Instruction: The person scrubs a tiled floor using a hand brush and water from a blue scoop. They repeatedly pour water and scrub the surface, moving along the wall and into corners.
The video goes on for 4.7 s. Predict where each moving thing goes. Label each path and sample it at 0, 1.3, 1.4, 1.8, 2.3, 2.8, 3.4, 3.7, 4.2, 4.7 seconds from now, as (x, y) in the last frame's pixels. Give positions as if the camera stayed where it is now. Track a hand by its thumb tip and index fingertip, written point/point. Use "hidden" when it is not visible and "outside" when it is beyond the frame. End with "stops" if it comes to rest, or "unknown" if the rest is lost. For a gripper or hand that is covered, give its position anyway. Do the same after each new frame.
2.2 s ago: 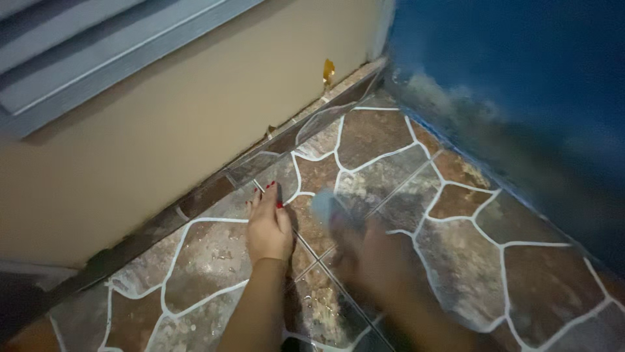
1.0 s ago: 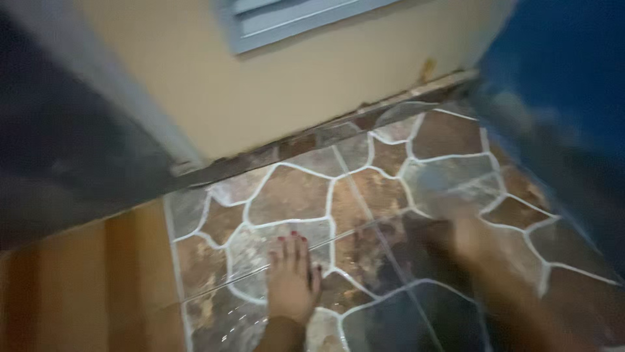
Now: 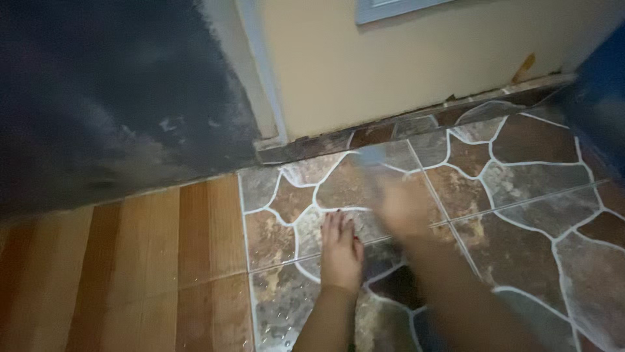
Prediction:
gray scrub brush: (376, 171) (347, 186) (381, 176) (331, 168) (289, 178) (444, 210) (287, 254) (453, 257) (379, 282) outside
left hand: (354, 240)/(350, 217) (249, 263)/(233, 241) (248, 263)/(232, 241) (248, 262)/(233, 238) (252, 259)/(234, 237) (257, 265)/(237, 239) (246, 275)/(243, 250) (252, 283)/(245, 255) (252, 315)/(245, 288) (256, 325)/(252, 298)
right hand: (377, 195)/(373, 171) (337, 224)/(351, 190) (371, 210)/(393, 177) (307, 198)/(327, 178) (293, 215)/(298, 191) (424, 231)/(445, 209) (303, 289)/(315, 278) (441, 293)/(458, 271) (386, 328)/(390, 317) outside

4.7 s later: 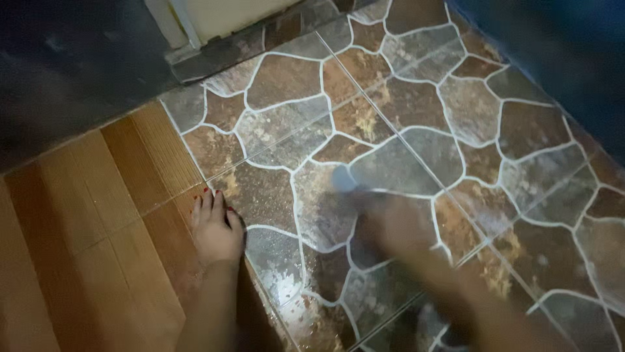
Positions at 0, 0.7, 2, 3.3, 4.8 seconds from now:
gray scrub brush: (352, 190) (281, 223) (294, 320) (312, 152) (416, 44)
left hand: (230, 210)/(219, 193) (229, 212)/(219, 192) (269, 242)/(258, 234) (297, 223)/(270, 211) (281, 173)/(247, 158)
right hand: (371, 212)/(369, 208) (298, 244)/(310, 253) (299, 350)/(305, 333) (325, 187)/(320, 177) (400, 73)/(416, 52)

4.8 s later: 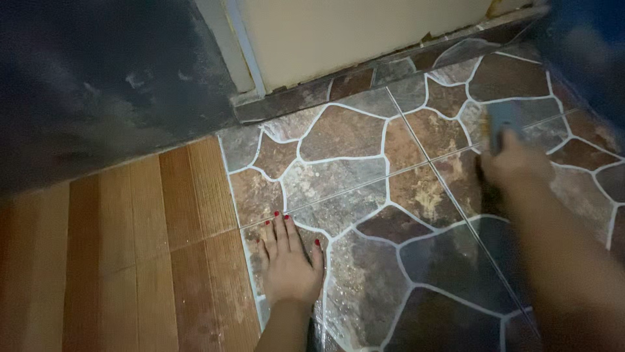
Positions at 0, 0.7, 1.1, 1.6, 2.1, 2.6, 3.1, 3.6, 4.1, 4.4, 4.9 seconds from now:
gray scrub brush: (504, 125) (225, 146) (317, 119) (526, 150) (337, 227) outside (387, 317) outside outside (446, 259) (550, 211)
left hand: (315, 244)/(283, 218) (303, 244)/(284, 216) (305, 240)/(278, 214) (306, 241)/(279, 215) (295, 250)/(284, 225) (330, 284)/(313, 253) (334, 283)/(319, 259) (363, 307)/(326, 271) (390, 284)/(363, 269) (394, 295)/(373, 255) (419, 272)/(390, 234)
right hand: (477, 154)/(502, 133) (242, 174)/(230, 150) (324, 154)/(327, 133) (505, 177)/(527, 160) (353, 264)/(347, 235) outside outside/(398, 329) outside outside (447, 308)/(450, 290) (519, 248)/(538, 232)

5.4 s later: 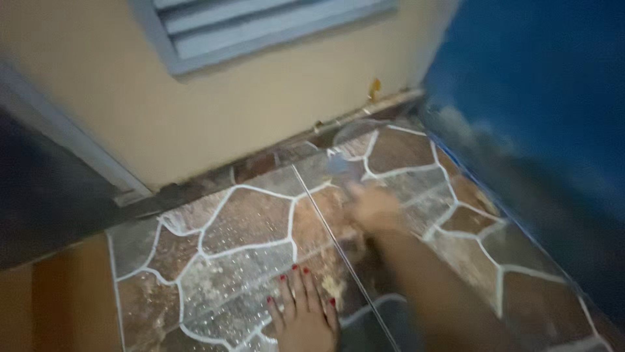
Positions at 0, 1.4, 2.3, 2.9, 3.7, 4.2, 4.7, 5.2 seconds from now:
gray scrub brush: (344, 171) (464, 177) (559, 298) outside outside (531, 319) outside outside
left hand: (328, 300)/(304, 270) (330, 276)/(307, 246) outside/(331, 330) outside outside outside outside outside
right hand: (348, 208)/(352, 189) (461, 206)/(469, 180) (549, 339)/(562, 306) outside outside outside/(537, 328) outside outside

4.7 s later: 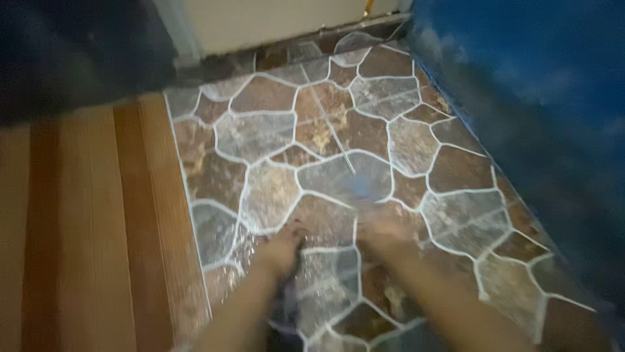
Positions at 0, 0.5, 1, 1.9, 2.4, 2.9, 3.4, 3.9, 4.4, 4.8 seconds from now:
gray scrub brush: (363, 196) (212, 326) (208, 349) (321, 260) (395, 228) (506, 221) outside (473, 250) (489, 262) (316, 347)
left hand: (294, 251)/(302, 235) (207, 280)/(208, 263) (233, 268)/(236, 247) (248, 277)/(242, 260) (323, 292)/(305, 262) (354, 297)/(329, 265) (324, 289)/(307, 263) (335, 314)/(320, 274) (325, 322)/(314, 279) (310, 296)/(308, 273)
right hand: (366, 230)/(365, 229) outside/(215, 335) outside (333, 308)/(331, 300) (403, 264)/(404, 255) (485, 258)/(497, 248) outside (456, 283)/(475, 254) (472, 311)/(488, 273) outside

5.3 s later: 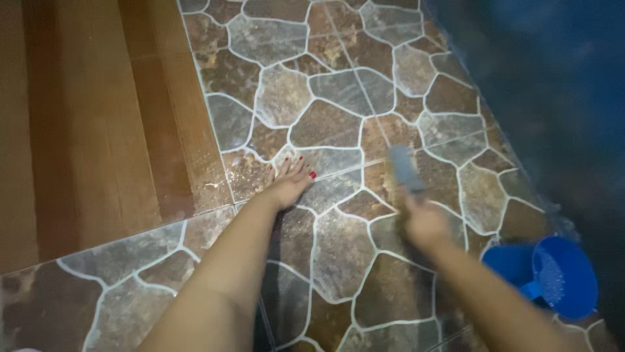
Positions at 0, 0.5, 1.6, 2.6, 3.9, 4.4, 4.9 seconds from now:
gray scrub brush: (404, 172) (315, 223) (387, 208) (502, 179) (426, 129) (355, 125) (466, 140)
left hand: (311, 179)/(309, 168) (310, 180)/(306, 165) (315, 208)/(309, 180) (322, 199)/(315, 173) stops
right hand: (405, 219)/(405, 193) (321, 283)/(311, 252) (384, 266)/(386, 237) (482, 195)/(497, 205) (414, 167)/(412, 162) (370, 167)/(356, 145) (443, 185)/(455, 149)

